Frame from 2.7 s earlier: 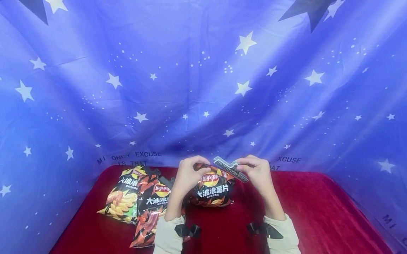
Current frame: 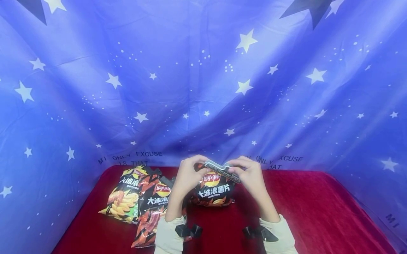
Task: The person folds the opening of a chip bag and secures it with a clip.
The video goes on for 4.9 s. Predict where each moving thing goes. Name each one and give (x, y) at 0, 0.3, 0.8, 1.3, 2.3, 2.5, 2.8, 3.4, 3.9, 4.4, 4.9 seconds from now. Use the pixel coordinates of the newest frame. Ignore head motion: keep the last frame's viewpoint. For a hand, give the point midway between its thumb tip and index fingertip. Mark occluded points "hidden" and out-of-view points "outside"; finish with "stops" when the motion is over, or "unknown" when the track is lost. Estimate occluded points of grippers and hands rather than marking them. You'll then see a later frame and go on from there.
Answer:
black and red Lay's chip bag: (213, 187) (213, 187) (213, 187) (214, 187) (213, 185) (213, 184) (212, 182) (212, 182) (212, 174) (212, 165) (210, 166)
gray and white bag clip: (223, 171) (223, 172) (222, 171) (222, 171) (222, 169) (222, 167) (222, 165) (224, 165) (224, 157) (224, 150) (222, 152)
left hand: (216, 167) (216, 167) (216, 167) (216, 167) (215, 165) (207, 161) (194, 164) (197, 174) (201, 166) (201, 155) (199, 156)
right hand: (233, 167) (233, 167) (233, 168) (233, 168) (237, 177) (238, 177) (238, 175) (239, 175) (240, 166) (239, 159) (237, 160)

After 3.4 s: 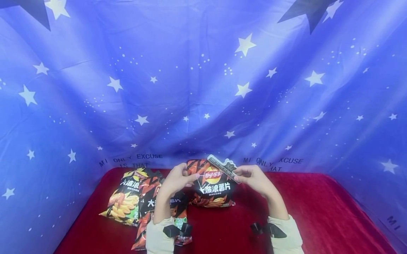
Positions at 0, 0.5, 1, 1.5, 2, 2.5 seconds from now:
black and red Lay's chip bag: (212, 183) (212, 176) (212, 167) (210, 168) (209, 166) (209, 163)
gray and white bag clip: (224, 167) (224, 159) (224, 152) (222, 154) (220, 151) (220, 147)
left hand: (198, 176) (201, 168) (201, 157) (199, 158) (199, 160) (202, 164)
right hand: (239, 177) (240, 168) (239, 160) (237, 162) (236, 162) (232, 165)

